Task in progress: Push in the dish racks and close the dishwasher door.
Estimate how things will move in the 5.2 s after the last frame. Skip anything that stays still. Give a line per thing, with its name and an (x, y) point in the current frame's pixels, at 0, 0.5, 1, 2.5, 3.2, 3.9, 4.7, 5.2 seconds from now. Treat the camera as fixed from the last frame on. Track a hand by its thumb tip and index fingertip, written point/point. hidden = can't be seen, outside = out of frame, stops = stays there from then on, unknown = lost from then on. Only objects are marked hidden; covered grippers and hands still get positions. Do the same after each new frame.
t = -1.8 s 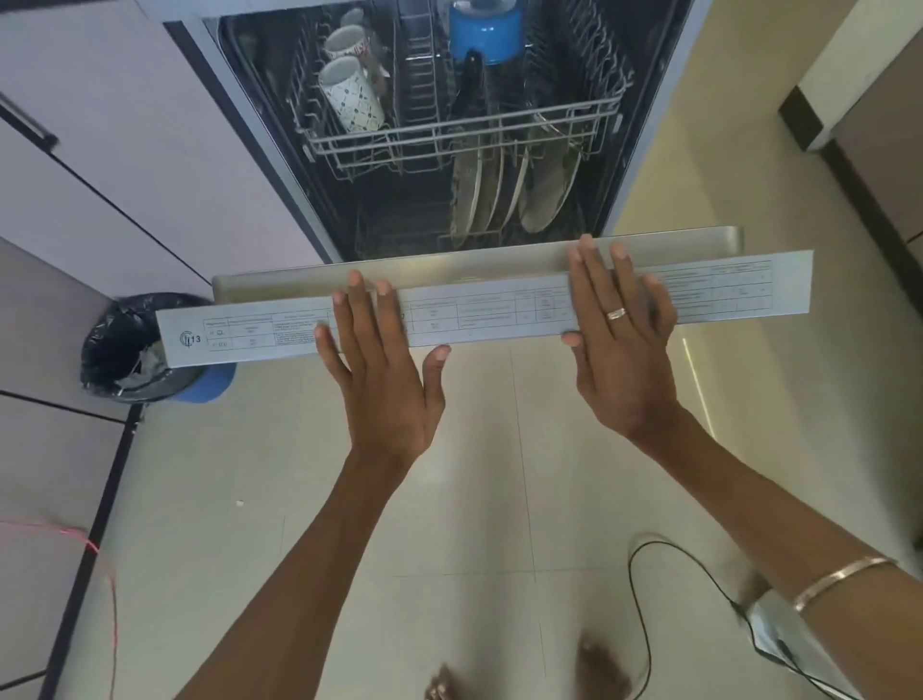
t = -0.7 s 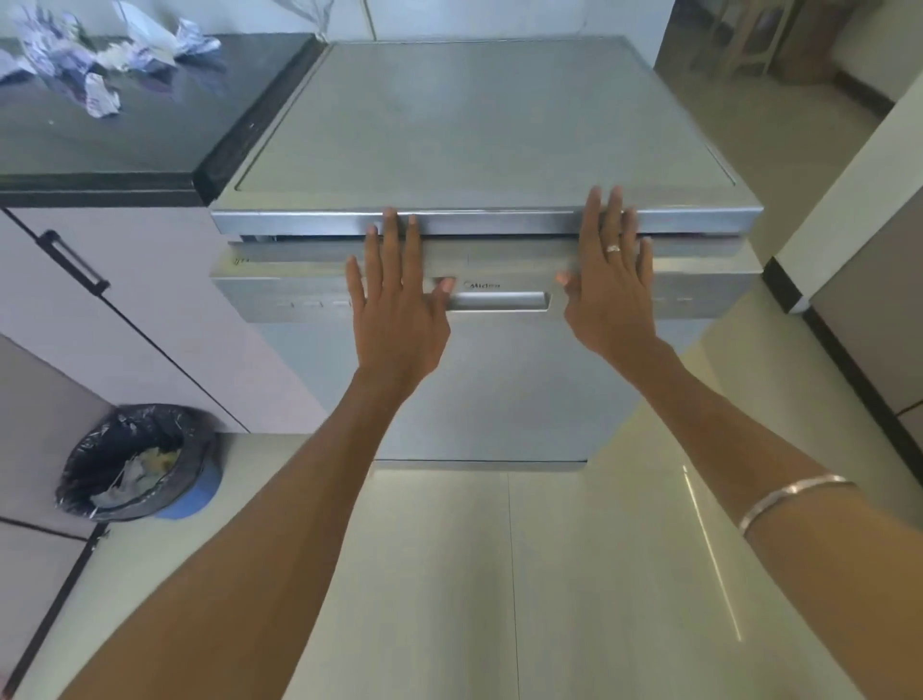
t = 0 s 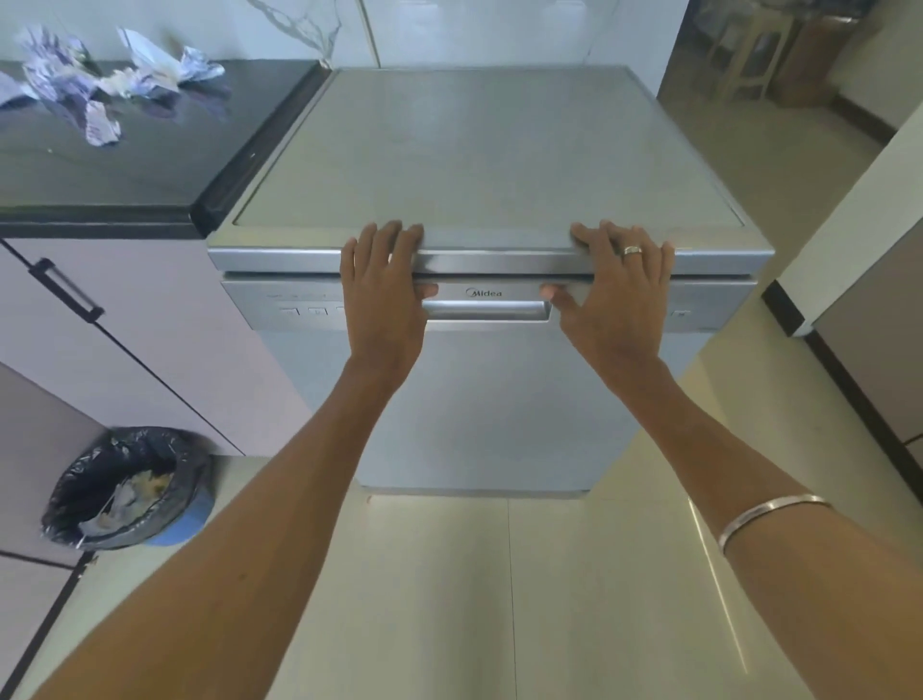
silver dishwasher door: (486, 372) (484, 387) (481, 392) (472, 400) stops
left hand: (419, 286)/(414, 233) (425, 276)/(415, 238) (425, 281)/(417, 245) (375, 40)/(376, 70) outside outside outside outside
right hand: (550, 286)/(581, 231) (566, 275)/(586, 243) (560, 280)/(583, 247) (473, 60)/(504, 74) outside outside outside outside

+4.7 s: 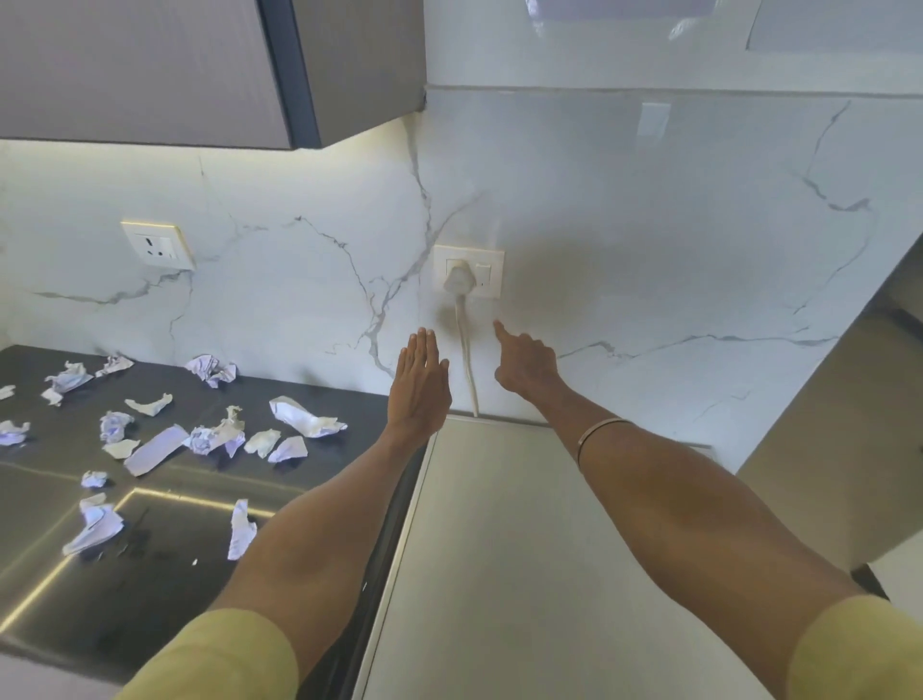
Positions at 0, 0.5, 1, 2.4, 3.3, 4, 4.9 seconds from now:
left hand: (439, 363)/(425, 333) (442, 440)/(423, 408) (416, 613)/(401, 555) outside outside outside outside
right hand: (511, 363)/(500, 316) (523, 445)/(529, 412) (511, 625)/(540, 584) outside outside outside outside

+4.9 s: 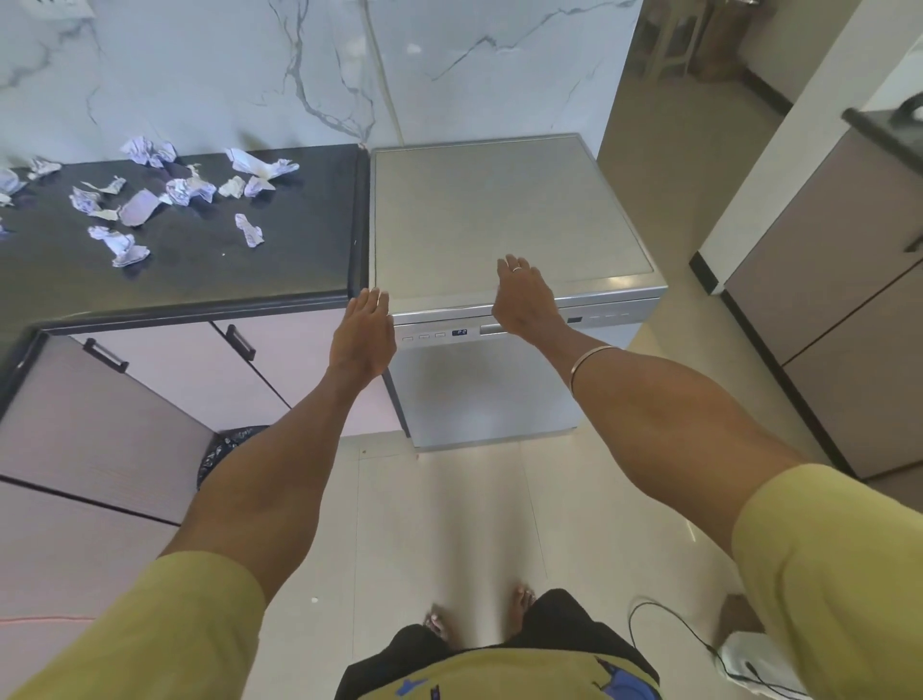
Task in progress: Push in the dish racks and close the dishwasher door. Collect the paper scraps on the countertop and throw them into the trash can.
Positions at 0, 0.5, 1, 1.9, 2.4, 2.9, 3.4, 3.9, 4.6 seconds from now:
narrow crumpled paper scrap: (249, 231) (249, 231) (249, 231) (249, 231) (249, 231) (249, 231) (242, 226) (250, 235) (105, 229)
left hand: (386, 316)/(380, 290) (386, 304)/(377, 274) (364, 304)/(357, 262) (252, 338)/(228, 316) (130, 310)/(104, 290) (125, 275)/(112, 262) (123, 226)/(137, 238) (131, 221)/(151, 236) (50, 191)/(96, 196)
right hand: (510, 293)/(506, 266) (512, 286)/(516, 266) (507, 285)/(510, 273) (385, 284)/(387, 280) (256, 262)/(265, 265) (231, 218)/(226, 206) (226, 219)/(232, 211) (232, 217)/(237, 220) (69, 198)/(63, 196)

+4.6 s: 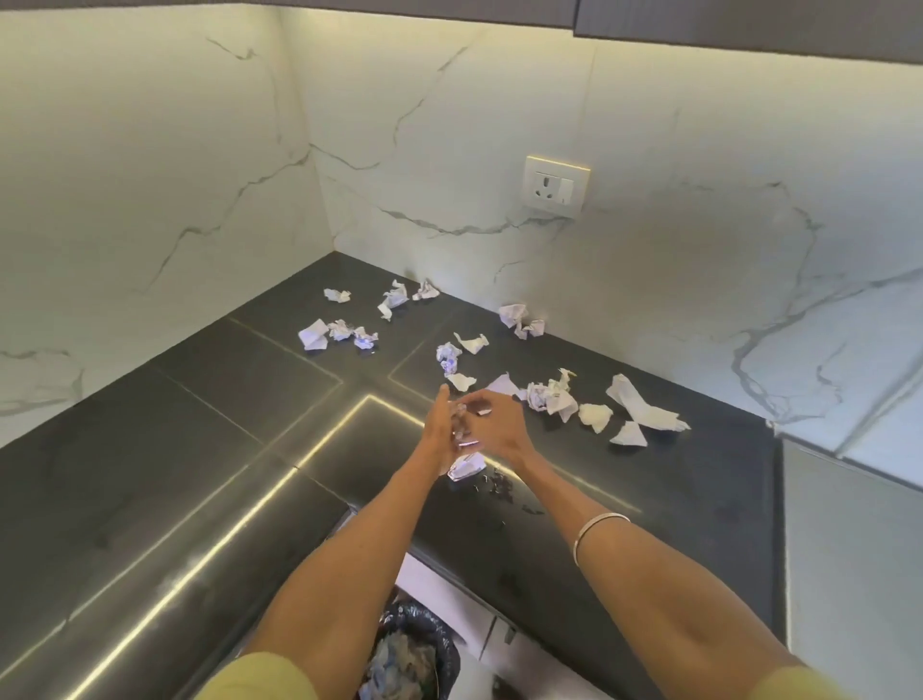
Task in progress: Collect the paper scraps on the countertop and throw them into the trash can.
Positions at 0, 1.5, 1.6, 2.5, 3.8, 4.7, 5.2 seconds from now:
narrow crumpled paper scrap: (463, 429) hidden hidden (539, 447) (538, 450) (514, 449) hidden
long white paper scrap: (643, 407) (643, 407) (643, 407) (643, 407) (640, 403) (547, 427) (511, 456)
left hand: (449, 391)/(483, 409) (445, 421)/(476, 432) (468, 424)/(482, 440) (564, 419)/(563, 425) (562, 416)/(556, 427) (526, 392)/(551, 410) (517, 457)/(515, 439)
right hand: (465, 416)/(459, 408) (460, 456)/(466, 435) (465, 454)/(467, 442) (615, 439)/(621, 434) (643, 441)/(647, 406) (540, 400)/(532, 414) (507, 412)/(514, 419)

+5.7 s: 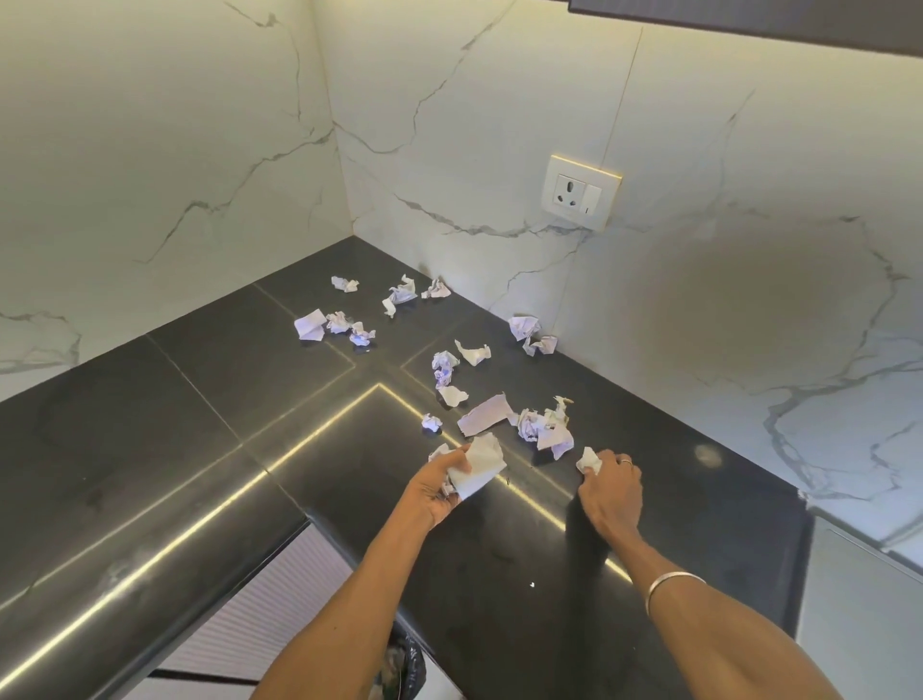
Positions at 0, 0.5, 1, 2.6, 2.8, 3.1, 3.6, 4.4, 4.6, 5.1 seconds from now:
long white paper scrap: (477, 465) (465, 461) (380, 496) (339, 690) (358, 681) (358, 666) (343, 669) hidden hidden hidden
left hand: (474, 473)/(475, 453) (465, 467)/(454, 453) (388, 483)/(380, 477) (346, 679)/(346, 681) (356, 661)/(354, 672) (356, 660)/(352, 671) (325, 695)/outside (268, 698)/(286, 691) (273, 663)/(290, 639) (373, 555)/(391, 537)
right hand: (593, 471)/(600, 462) (495, 441)/(475, 445) (391, 469)/(383, 470) (350, 664)/(345, 668) (367, 662)/(367, 665) (373, 665)/(371, 669) (363, 692)/(363, 695) outside/(338, 676) (318, 670)/(333, 634) (447, 577)/(444, 535)

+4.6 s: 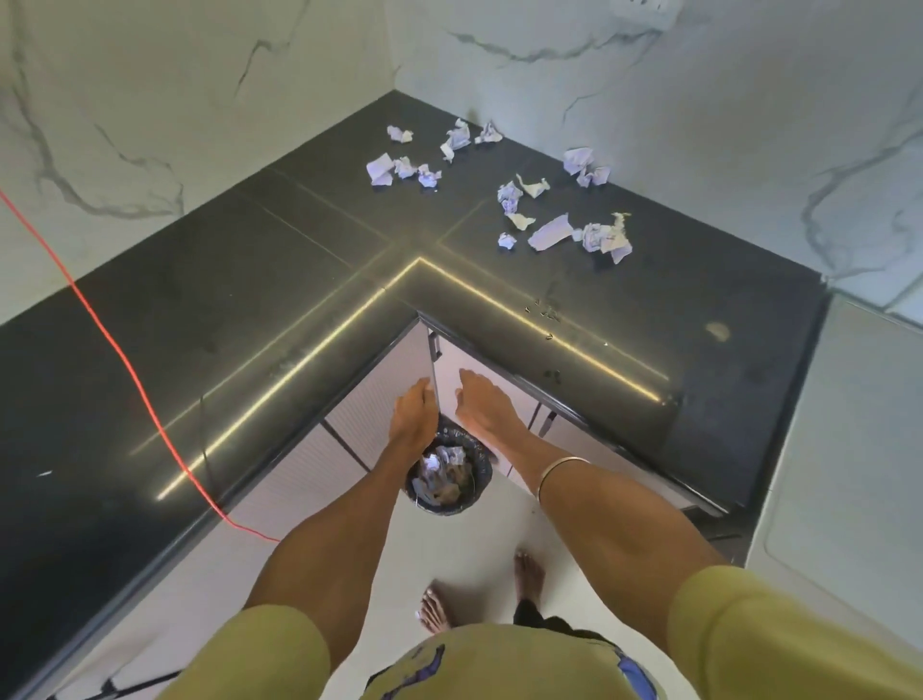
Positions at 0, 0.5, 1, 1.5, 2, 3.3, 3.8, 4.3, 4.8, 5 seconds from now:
crumpled paper ball: (593, 237) (593, 237) (593, 237) (593, 237) (591, 233) (543, 264) (543, 264) (550, 253) (550, 240) (541, 241)
folded lilac paper scrap: (619, 248) (619, 248) (619, 248) (610, 241) (611, 206) (580, 243) (556, 242) hidden hidden hidden
twisted yellowish paper scrap: (619, 224) (619, 224) (619, 224) (619, 224) (619, 224) (619, 224) (619, 224) (614, 221) (577, 211) (547, 213)
left hand: (428, 387)/(430, 382) (488, 317)/(497, 310) (549, 246)/(555, 243) (554, 229)/(561, 231) (582, 216)/(591, 225) (553, 243)/(552, 247) (559, 224)/(560, 236) (568, 222)/(565, 229) (559, 202)/(566, 219) (556, 193)/(566, 208)
right hand: (459, 392)/(462, 376) (547, 328)/(540, 305) (609, 260)/(608, 236) (606, 251)/(614, 234) (602, 201)/(609, 199) (573, 246)/(578, 241) (542, 237)/(545, 246) (606, 231)/(616, 207) (572, 224)/(576, 205) (551, 226)/(545, 221)

